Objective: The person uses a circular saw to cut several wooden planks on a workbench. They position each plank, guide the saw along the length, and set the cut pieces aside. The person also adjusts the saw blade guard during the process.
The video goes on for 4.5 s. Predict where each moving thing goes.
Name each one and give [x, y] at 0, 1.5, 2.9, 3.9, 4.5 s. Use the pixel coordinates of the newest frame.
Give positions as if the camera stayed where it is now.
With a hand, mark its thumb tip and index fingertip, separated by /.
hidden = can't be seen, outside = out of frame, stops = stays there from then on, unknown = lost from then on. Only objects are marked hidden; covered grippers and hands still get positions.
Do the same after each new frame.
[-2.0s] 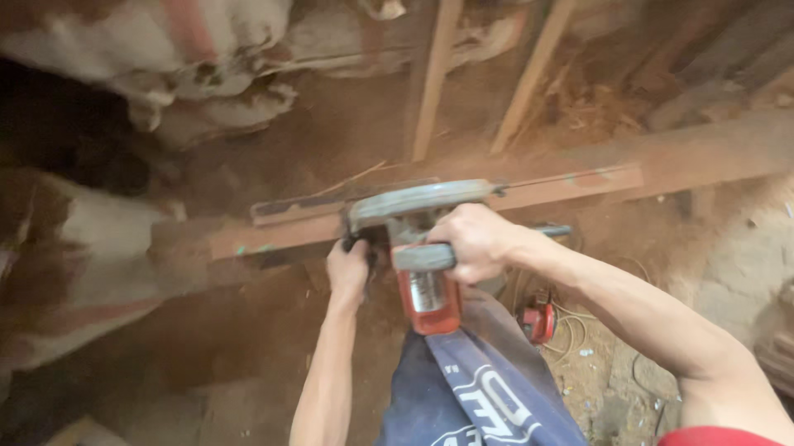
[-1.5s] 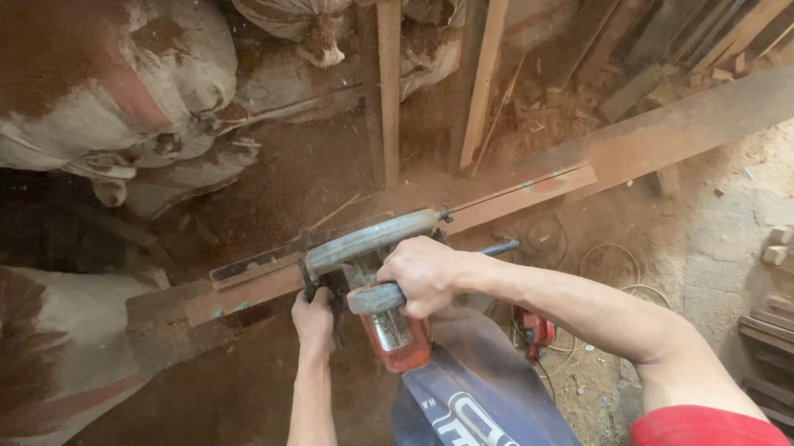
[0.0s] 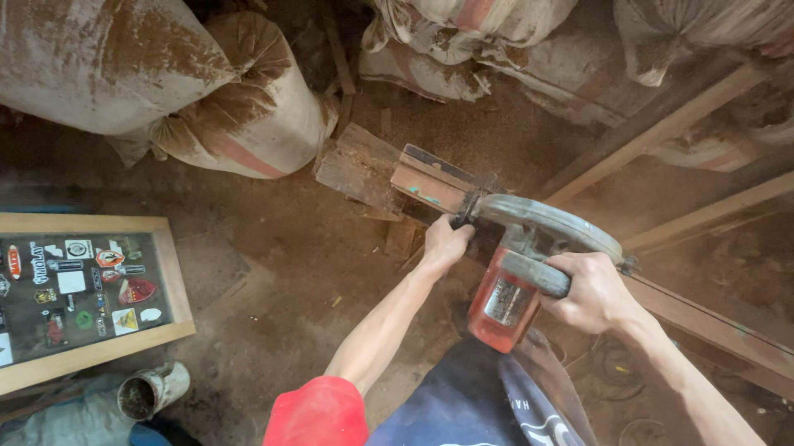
red and grey circular saw: [527, 260] [517, 278] [486, 266] [477, 262] [469, 253]
left hand: [470, 227]/[461, 224] [463, 238]/[455, 231] [442, 230]/[444, 233] [429, 226]/[419, 218] [426, 213]/[418, 206]
right hand: [549, 296]/[541, 275] [525, 315]/[525, 287] [497, 309]/[498, 291] [489, 297]/[492, 283] [481, 287]/[486, 274]

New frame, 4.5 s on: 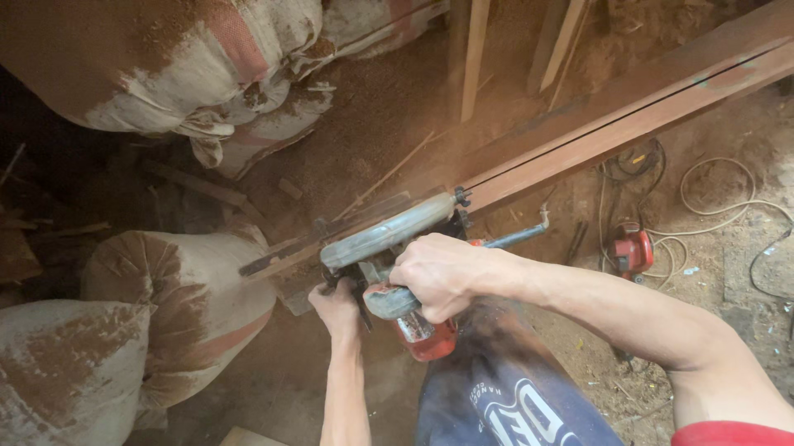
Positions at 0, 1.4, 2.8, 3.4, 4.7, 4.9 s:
red and grey circular saw: [397, 273] [383, 271] [458, 193] [581, 145] [657, 43] [657, 47]
reddish wooden plank with green mark: [558, 155] [558, 155] [366, 269] [362, 268] [316, 240] [315, 238]
left hand: [346, 278]/[335, 281] [336, 276]/[337, 278] [346, 282]/[344, 284] [348, 266]/[340, 270] [385, 202]/[367, 237] [384, 200]/[367, 236]
right hand: [427, 305]/[418, 292] [402, 302]/[390, 292] [515, 176]/[504, 156] [644, 154]/[633, 140] [726, 57]/[668, 47] [726, 57]/[668, 50]

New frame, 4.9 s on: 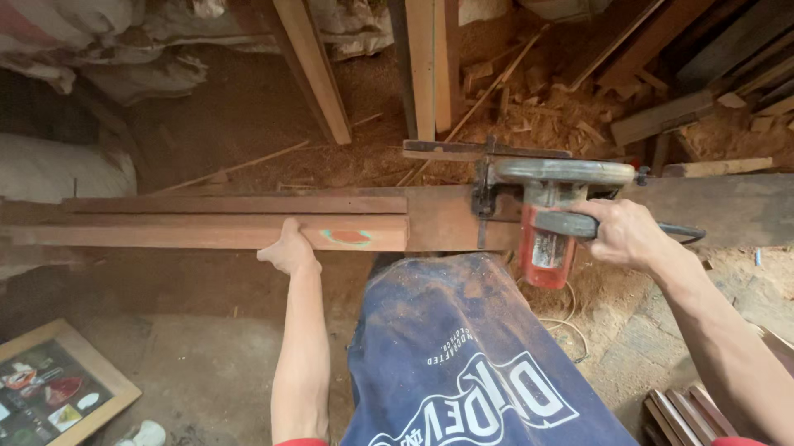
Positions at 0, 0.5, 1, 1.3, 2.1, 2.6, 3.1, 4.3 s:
red and grey circular saw: [556, 208] [552, 216] [529, 208] [526, 196] [519, 178] stops
reddish wooden plank with green mark: [208, 232] [211, 225] [214, 228] [233, 229] [348, 199] [356, 50] [267, 111] [267, 111]
pale wooden plank with blue-grey stripe: [419, 68] [419, 68] [419, 68] [419, 68] [419, 68] [419, 68] [419, 68] outside
left hand: [295, 222]/[267, 246] [293, 215]/[265, 238] [273, 217]/[247, 249] [252, 227]/[244, 251] [253, 250]/[252, 232] [213, 132]/[220, 120] [196, 145]/[223, 129] [281, 191]/[284, 186]
right hand: [603, 235]/[570, 207] [591, 240]/[553, 219] [566, 235]/[540, 205] [537, 225]/[536, 179] [433, 173]/[423, 147] [264, 72]/[274, 19] [129, 22]/outside outside

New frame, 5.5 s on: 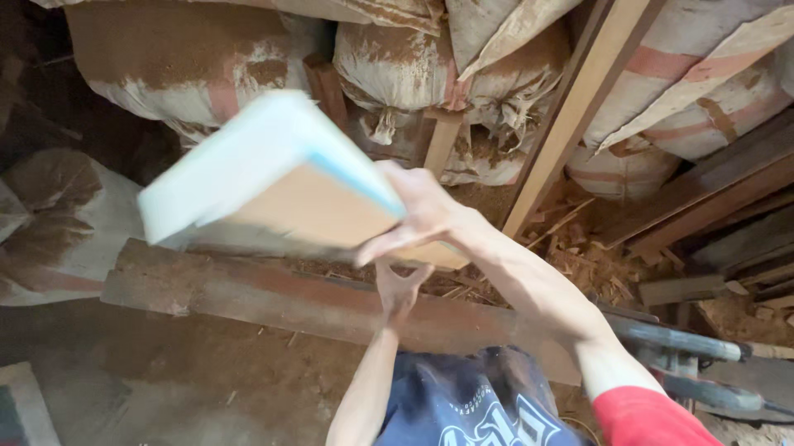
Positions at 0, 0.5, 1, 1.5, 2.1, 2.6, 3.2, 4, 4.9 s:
red and grey circular saw: [676, 365] [676, 365] [676, 365] [676, 365] [676, 365] [667, 433] [725, 445] outside outside
pale wooden plank with blue-grey stripe: [335, 204] [135, 277] [210, 319] [248, 327] [297, 336] [300, 306] [340, 327] [364, 328] [398, 317]
left hand: [424, 263]/[391, 247] [157, 259]/[149, 273] [51, 304]/[72, 313] [125, 290]/[128, 289] [314, 330]/[281, 343] [422, 339]/[382, 344] [507, 358]/[469, 371] [505, 365]/[462, 375] [529, 340]/[491, 348]
right hand: [370, 264]/[360, 181] [324, 318]/[318, 255] [374, 328]/[356, 302] [376, 380]/[360, 344] outside/[597, 416] outside/[685, 443] outside outside outside

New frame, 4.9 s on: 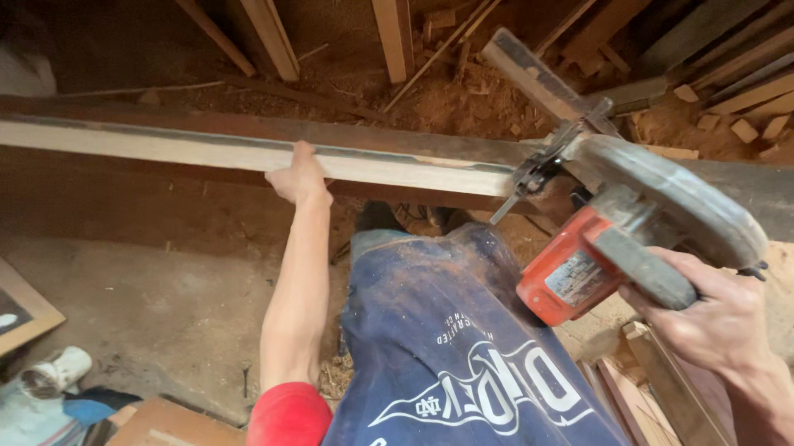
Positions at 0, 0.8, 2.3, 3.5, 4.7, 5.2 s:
red and grey circular saw: [627, 229] [628, 194] [509, 203] [55, 245] [2, 224] outside
left hand: [305, 142]/[280, 163] [520, 193]/[505, 191] [423, 192]/[418, 193] [131, 200]/[153, 202] [77, 200]/[98, 199] [26, 198]/[45, 196]
right hand: [627, 289]/[642, 251] [663, 258]/[606, 217] [533, 245]/[518, 217] [180, 263]/[180, 222] [125, 263]/[119, 233] [38, 265]/[25, 234]

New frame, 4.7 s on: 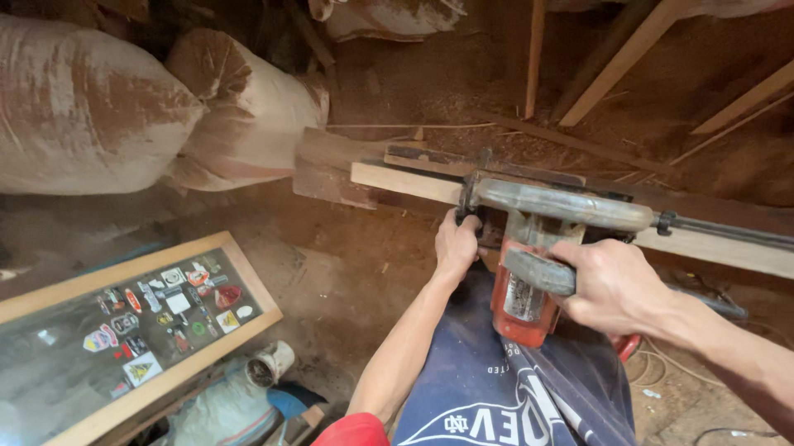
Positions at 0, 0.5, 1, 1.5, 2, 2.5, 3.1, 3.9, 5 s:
red and grey circular saw: [546, 248] [473, 231] [439, 218] [522, 245] outside outside outside outside hidden
pale wooden plank with blue-grey stripe: [651, 235] [651, 235] [651, 235] [651, 235] [744, 248] [774, 265] outside outside outside
left hand: [473, 218]/[472, 218] [422, 204]/[426, 204] [394, 196]/[397, 197] [436, 181]/[441, 177] [658, 245]/[679, 208] [668, 244]/[704, 231] [704, 222]/[738, 192] outside outside
right hand: [567, 294]/[554, 264] [497, 273]/[483, 245] [453, 257]/[426, 228] [542, 308]/[548, 272] outside outside outside outside unknown

